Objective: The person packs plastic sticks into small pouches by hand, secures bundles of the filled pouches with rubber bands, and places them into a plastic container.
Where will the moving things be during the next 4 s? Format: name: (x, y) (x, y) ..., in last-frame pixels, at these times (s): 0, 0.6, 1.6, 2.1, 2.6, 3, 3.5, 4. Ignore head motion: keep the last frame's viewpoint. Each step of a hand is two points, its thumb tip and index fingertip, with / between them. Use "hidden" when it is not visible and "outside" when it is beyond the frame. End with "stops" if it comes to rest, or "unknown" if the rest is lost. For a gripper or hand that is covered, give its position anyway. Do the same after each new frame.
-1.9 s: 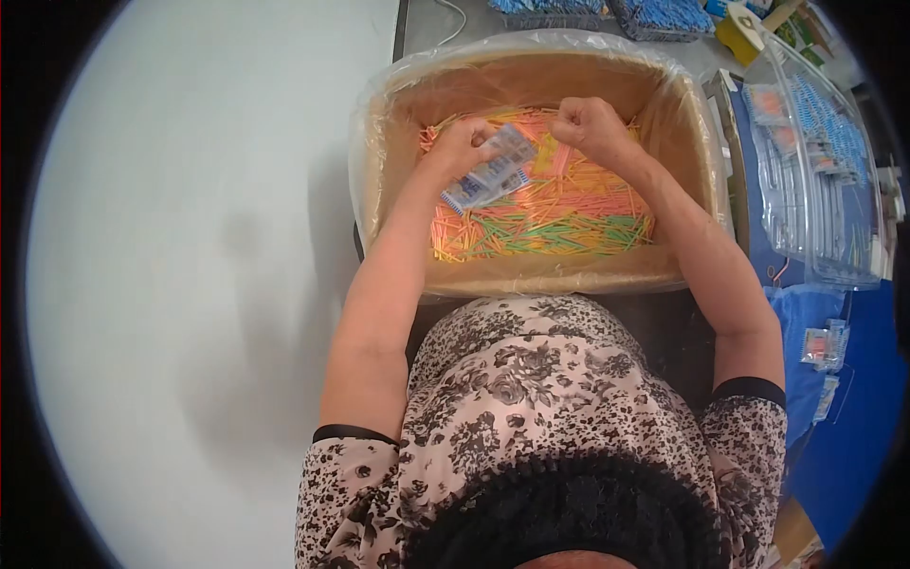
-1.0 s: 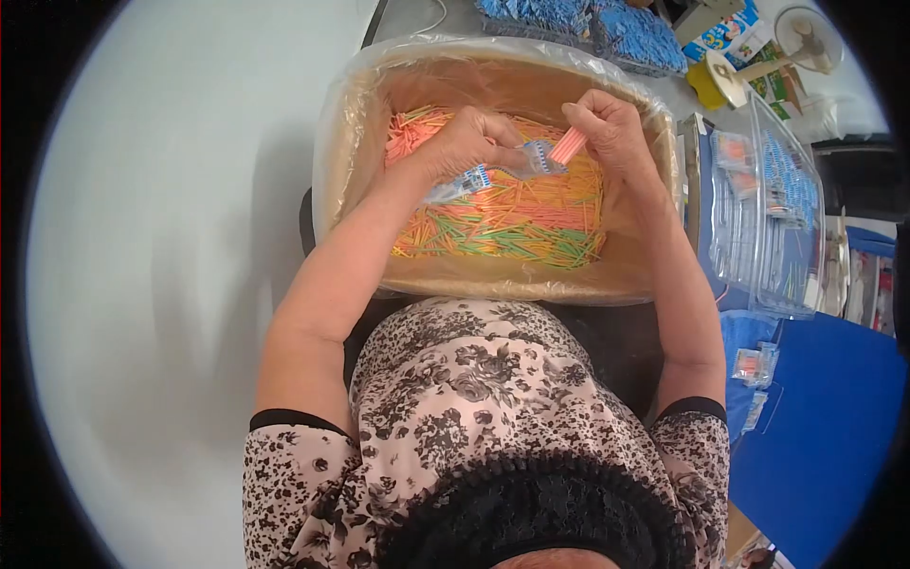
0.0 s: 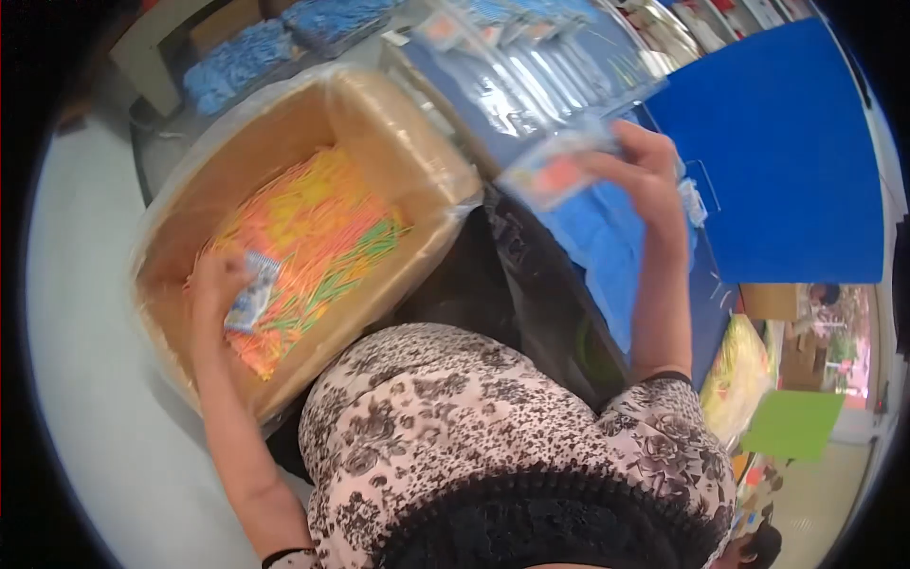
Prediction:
clear pouch with blue print: (557, 171) (629, 185) stops
bundle of pink sticks: (555, 178) (630, 186) stops
bundle of pink sticks: hidden hidden hidden hidden hidden (348, 229) (293, 266) (284, 249)
left hand: (254, 280)/(244, 278) (247, 302)/(232, 272) (227, 275)/(225, 278) (239, 274)/(232, 266) (260, 241)/(260, 241) (292, 233)/(293, 234) (304, 240)/(315, 240) (301, 243)/(312, 253)
right hand: (586, 161)/(582, 146) (681, 154)/(688, 144) (290, 208)/(295, 203) (368, 219)/(363, 212) (360, 207)/(361, 195) (344, 237)/(347, 235) (306, 272)/(297, 266) (358, 240)/(328, 203)

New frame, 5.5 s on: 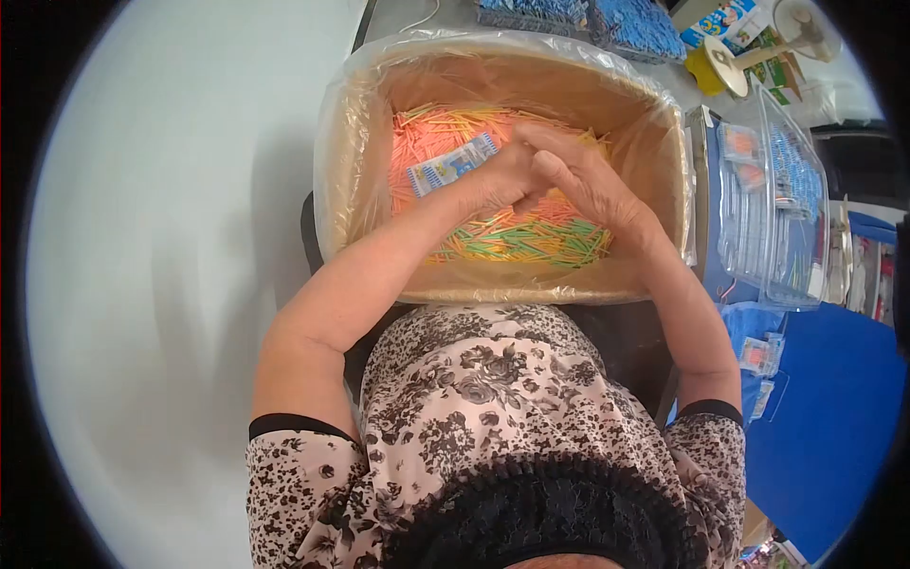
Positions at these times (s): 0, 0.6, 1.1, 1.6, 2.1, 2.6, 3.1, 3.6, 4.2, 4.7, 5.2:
bundle of pink sticks: hidden hidden (548, 154) (551, 164) (535, 149) (533, 150) (538, 147) (542, 156) (554, 180) stops
left hand: (565, 175)/(563, 175) (573, 190)/(565, 191) (567, 172)/(555, 180) (572, 186)/(560, 195) (557, 159)/(557, 189) (558, 161)/(570, 174) (558, 157)/(569, 172) (565, 165)/(573, 176) (566, 196)/(577, 186) (572, 196)/(581, 189) (578, 194)/(584, 188)
right hand: (543, 155)/(536, 130) (543, 140)/(546, 135) (542, 166)/(548, 121) (567, 173)/(573, 164) (596, 205)/(601, 168) (535, 197)/(533, 120) (544, 191)/(542, 126) (549, 185)/(553, 121) (555, 194)/(552, 173) (569, 194)/(577, 178) (572, 193)/(580, 180)

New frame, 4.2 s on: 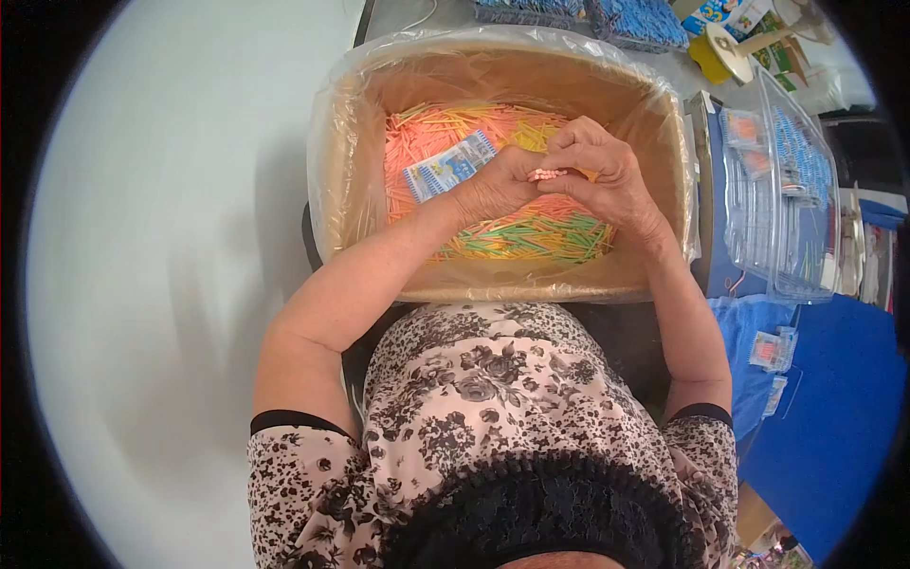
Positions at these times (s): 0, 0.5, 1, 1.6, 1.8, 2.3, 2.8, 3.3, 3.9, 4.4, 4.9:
clear pouch with blue print: (451, 168) (451, 168) (451, 168) (451, 168) (451, 168) (451, 168) (451, 168) (451, 168) (471, 154) (492, 143) (517, 136)
bundle of pink sticks: (547, 175) (546, 177) (550, 178) (547, 180) (546, 180) (549, 179) (543, 182) (515, 140) (538, 135) (538, 168) (579, 157)
left hand: (561, 191)/(573, 180) (567, 190)/(576, 183) (572, 188)/(579, 182) (569, 192)/(572, 186) (568, 191)/(572, 185) (566, 193)/(573, 184) (562, 199)/(569, 189) (532, 168)/(530, 157) (469, 151)/(467, 137) (495, 130)/(497, 136) (516, 131)/(517, 132)
right hand: (548, 190)/(543, 168) (561, 189)/(568, 172) (563, 188)/(570, 174) (558, 194)/(566, 178) (556, 192)/(565, 178) (555, 191)/(563, 175) (520, 193)/(547, 169) (509, 117)/(528, 126) (537, 105)/(548, 128) (520, 148)/(536, 155) (562, 127)/(580, 147)

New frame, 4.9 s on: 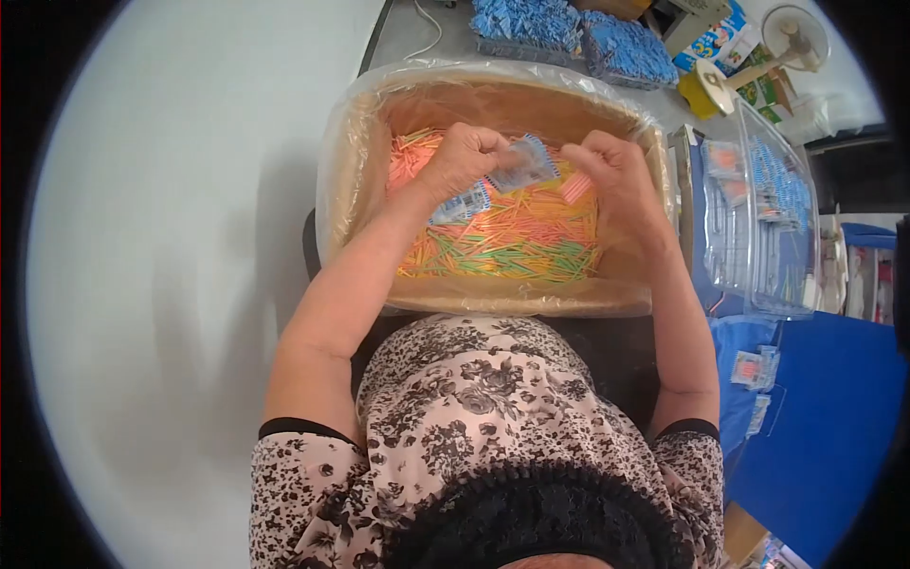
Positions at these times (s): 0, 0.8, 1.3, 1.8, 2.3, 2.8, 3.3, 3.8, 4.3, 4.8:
clear pouch with blue print: (520, 164) (539, 186) (540, 179) (757, 350) stops
bundle of pink sticks: (576, 185) (562, 174) (531, 194) (753, 348) stops
clear pouch with blue print: (461, 205) (461, 205) (461, 205) (461, 205) (457, 190) (506, 152) (504, 176) (510, 213) (493, 211) (432, 194)
left hand: (519, 159)/(518, 160) (531, 192)/(531, 191) (535, 182)/(536, 188) (440, 212)/(441, 180) (442, 183)/(435, 173) (491, 151)/(478, 159) (496, 171)/(494, 171) (514, 209)/(505, 205) (486, 205)/(484, 208) (455, 180)/(454, 174)
right hand: (561, 157)/(576, 176) (562, 141)/(575, 156) (549, 178)/(554, 167) (766, 347)/(769, 342) (710, 271)/(715, 260) (566, 193)/(565, 191) (577, 246)/(572, 239) (586, 218)/(586, 215) (585, 231)/(584, 228) (574, 252)/(564, 246)

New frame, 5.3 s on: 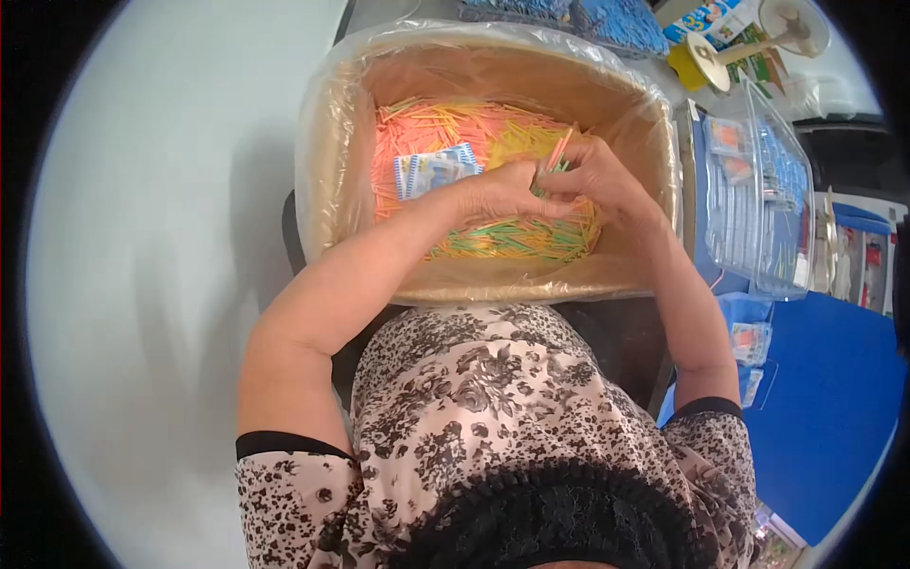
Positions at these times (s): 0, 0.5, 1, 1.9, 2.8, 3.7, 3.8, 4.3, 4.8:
clear pouch with blue print: (429, 174) (429, 174) (429, 174) (429, 174) (429, 174) (512, 145) (521, 148) (538, 152) (539, 159)
bundle of mostly green sticks: (550, 168) (550, 175) (523, 147) (521, 149) (524, 138) (574, 190) (579, 195) (583, 158) (536, 163)
left hand: (564, 199)/(564, 183) (555, 189)/(555, 169) (544, 148)/(555, 158) (545, 140)/(554, 143) (548, 173)/(547, 133) (503, 140)/(504, 145) (510, 135)/(514, 142) (539, 154)/(537, 150) (534, 144)/(537, 146)
right hand: (543, 178)/(545, 182) (568, 149)/(564, 157) (549, 140)/(548, 124) (512, 191)/(523, 103) (505, 129)/(514, 124) (546, 218)/(555, 212) (563, 181)/(569, 184) (571, 112)/(583, 136) (558, 115)/(567, 112)

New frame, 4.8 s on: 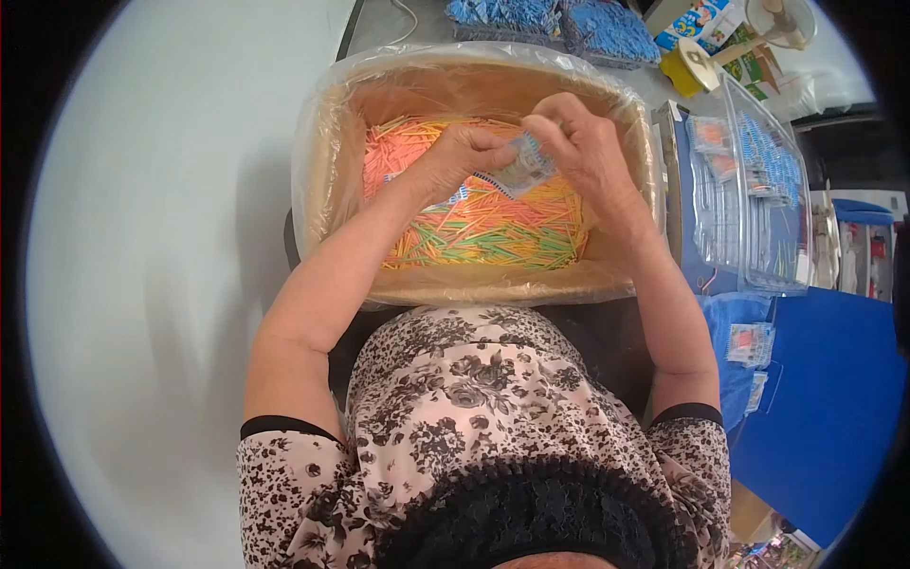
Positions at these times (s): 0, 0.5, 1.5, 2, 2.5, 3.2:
clear pouch with blue print: (518, 166) (600, 172) (751, 327) stops
bundle of mostly green sticks: (518, 172) (589, 176) (745, 326) stops
bundle of yellow sticks: hidden hidden hidden hidden (536, 149) (509, 157)
left hand: (516, 155)/(520, 157) (507, 152)/(505, 159) (458, 155)/(446, 154) (487, 154)/(474, 154) (529, 153)/(521, 149) (524, 171)/(526, 178)
right hand: (533, 125)/(543, 122) (632, 187)/(634, 172) (550, 186)/(550, 182) (539, 179)/(535, 179) (530, 172)/(536, 175) (511, 154)/(511, 122)

